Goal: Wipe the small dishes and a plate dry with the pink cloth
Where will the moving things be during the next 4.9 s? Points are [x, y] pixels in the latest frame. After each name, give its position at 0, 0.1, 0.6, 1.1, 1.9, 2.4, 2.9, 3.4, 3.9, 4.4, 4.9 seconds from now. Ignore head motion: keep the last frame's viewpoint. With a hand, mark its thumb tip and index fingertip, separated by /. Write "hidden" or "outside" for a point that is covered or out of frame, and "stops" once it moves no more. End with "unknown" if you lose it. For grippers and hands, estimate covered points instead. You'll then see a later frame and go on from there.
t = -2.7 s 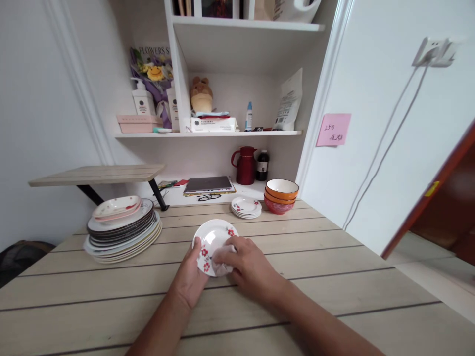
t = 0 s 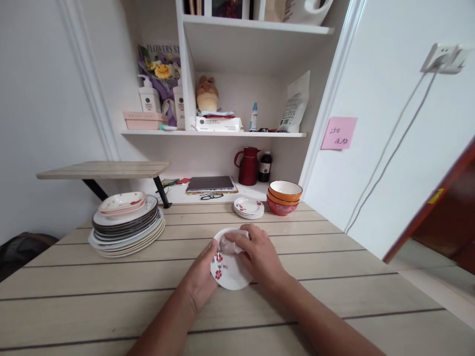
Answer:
small white dish with red flowers: [231, 259] [230, 255] [229, 255] [216, 244] [218, 246] [224, 249] [229, 256] [231, 260] [242, 240] [234, 241] [229, 241]
pale pink cloth: [232, 242] [239, 237] [225, 250] [228, 259] [227, 257] [239, 240] [229, 248] [239, 248] [252, 238] [246, 242] [241, 246]
left hand: [221, 241]/[231, 237] [218, 239]/[227, 235] [220, 239]/[231, 235] [203, 232]/[217, 228] [207, 233]/[219, 228] [213, 236]/[221, 230] [221, 242]/[228, 234] [215, 237]/[222, 228] [227, 241]/[239, 231] [230, 245]/[232, 230] [221, 239]/[221, 230]
right hand: [244, 248]/[226, 236] [248, 245]/[233, 231] [236, 256]/[217, 244] [236, 266]/[220, 258] [235, 266]/[219, 257] [247, 247]/[233, 235] [235, 257]/[223, 246] [239, 250]/[238, 238] [248, 236]/[252, 229] [245, 239]/[249, 232] [241, 247]/[242, 236]

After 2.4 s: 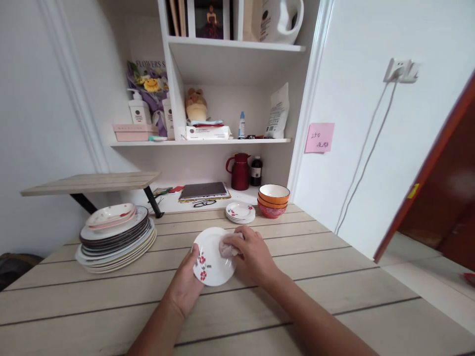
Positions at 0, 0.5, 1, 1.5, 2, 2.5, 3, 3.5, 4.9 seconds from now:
small white dish with red flowers: [215, 256] [220, 263] [221, 267] [231, 246] [225, 248] [220, 247] [219, 253] [225, 263] [210, 249]
pale pink cloth: [229, 246] [219, 255] [228, 254] [242, 243] [236, 247] [231, 252] [234, 238] [218, 247] [218, 265]
left hand: [203, 244]/[212, 237] [211, 249]/[219, 241] [205, 245]/[213, 235] [217, 248]/[229, 237] [220, 252]/[222, 237] [211, 247]/[212, 237] [212, 249]/[215, 240] [226, 257]/[227, 246] [200, 245]/[204, 237]
right hand: [237, 253]/[224, 242] [226, 263]/[213, 253] [229, 256]/[228, 244] [238, 242]/[242, 235] [235, 245]/[239, 238] [232, 253]/[233, 242] [240, 241]/[231, 232] [224, 254]/[210, 242] [227, 270]/[212, 262]

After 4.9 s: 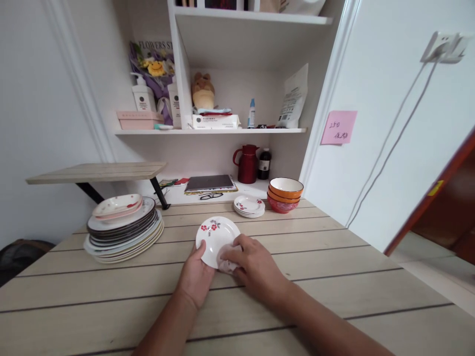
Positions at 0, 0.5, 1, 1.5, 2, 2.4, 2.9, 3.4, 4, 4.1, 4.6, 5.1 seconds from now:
small white dish with red flowers: [218, 242] [223, 243] [236, 253] [227, 246] [226, 245] [231, 251] [223, 244] [236, 258] [232, 253] [234, 254] [218, 239] [224, 246]
pale pink cloth: [228, 259] [238, 244] [243, 234] [227, 253] [242, 239] [225, 257] [240, 244] [239, 235] [225, 254] [230, 245] [232, 254] [244, 238]
left hand: [209, 238]/[212, 230] [214, 240]/[217, 230] [227, 245]/[229, 234] [216, 239]/[224, 231] [216, 239]/[220, 230] [215, 238]/[230, 235] [211, 237]/[214, 228] [220, 240]/[232, 237] [218, 240]/[232, 238] [220, 241]/[232, 238] [200, 235]/[212, 227] [209, 237]/[218, 232]
right hand: [237, 265]/[222, 256] [245, 250]/[233, 244] [250, 241]/[238, 230] [236, 261]/[221, 249] [250, 245]/[238, 236] [233, 265]/[217, 252] [247, 250]/[235, 243] [247, 241]/[235, 227] [234, 261]/[220, 248] [239, 251]/[225, 238] [242, 262]/[225, 252] [251, 245]/[239, 235]

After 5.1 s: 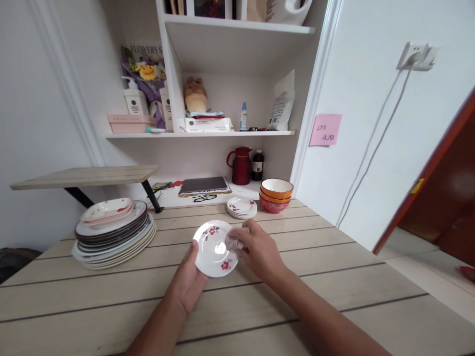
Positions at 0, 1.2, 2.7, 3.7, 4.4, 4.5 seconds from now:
pale pink cloth: [235, 239] [217, 271] [225, 254] [218, 249] [221, 254] [219, 249]
left hand: [200, 240]/[210, 235] [207, 242]/[216, 237] [202, 239]/[206, 230] [209, 242]/[219, 237] [205, 241]/[213, 234] [210, 243]/[218, 236]
right hand: [242, 246]/[230, 236] [228, 283]/[210, 285] [232, 261]/[218, 250] [228, 257]/[211, 243] [231, 264]/[214, 252] [230, 260]/[212, 246]

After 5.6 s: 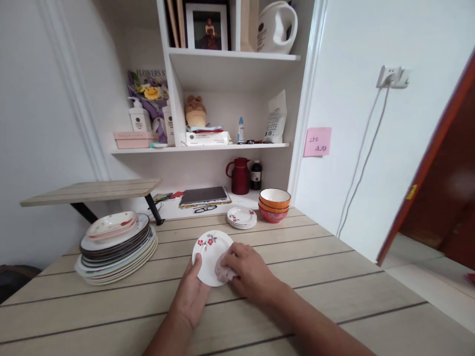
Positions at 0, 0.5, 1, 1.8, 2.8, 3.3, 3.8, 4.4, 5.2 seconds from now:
small white dish with red flowers: [214, 258] [220, 260] [222, 261] [220, 262] [225, 284] [222, 279] [212, 274] [212, 272] [208, 275]
pale pink cloth: [225, 268] [231, 252] [229, 251] [230, 252] [216, 259] [227, 254] [225, 280] [226, 274] [222, 279]
left hand: [206, 253]/[208, 242] [211, 254]/[212, 243] [214, 254]/[216, 243] [211, 256]/[214, 246] [220, 277]/[217, 260] [217, 277]/[213, 258] [205, 273]/[204, 256] [200, 271]/[205, 256] [192, 272]/[203, 258]
right hand: [234, 277]/[225, 269] [243, 259]/[233, 252] [239, 256]/[224, 245] [237, 260]/[224, 247] [224, 267]/[213, 258] [233, 260]/[223, 252] [234, 289]/[219, 284] [235, 279]/[220, 270] [231, 285]/[217, 275]

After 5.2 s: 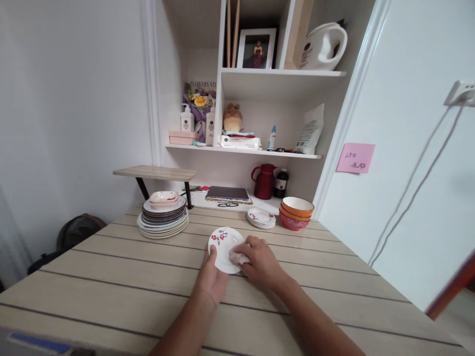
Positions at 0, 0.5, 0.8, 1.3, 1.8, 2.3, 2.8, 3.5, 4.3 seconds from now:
small white dish with red flowers: [227, 250] [233, 253] [221, 248] [227, 251] [241, 266] [225, 250] [234, 258] [236, 257] [230, 254]
pale pink cloth: [238, 256] [241, 244] [236, 257] [244, 249] [234, 247] [232, 265] [232, 251] [243, 245] [240, 261]
left hand: [215, 243]/[224, 237] [223, 245]/[229, 239] [211, 243]/[217, 236] [218, 244]/[221, 237] [234, 249]/[238, 242] [216, 244]/[223, 239] [225, 247]/[231, 240] [224, 246]/[233, 241] [216, 245]/[230, 240]
right hand: [244, 262]/[234, 252] [249, 251]/[238, 237] [241, 263]/[232, 254] [250, 255]/[239, 243] [239, 251]/[230, 237] [240, 271]/[223, 264] [237, 262]/[225, 243] [243, 251]/[237, 236] [241, 265]/[233, 258]

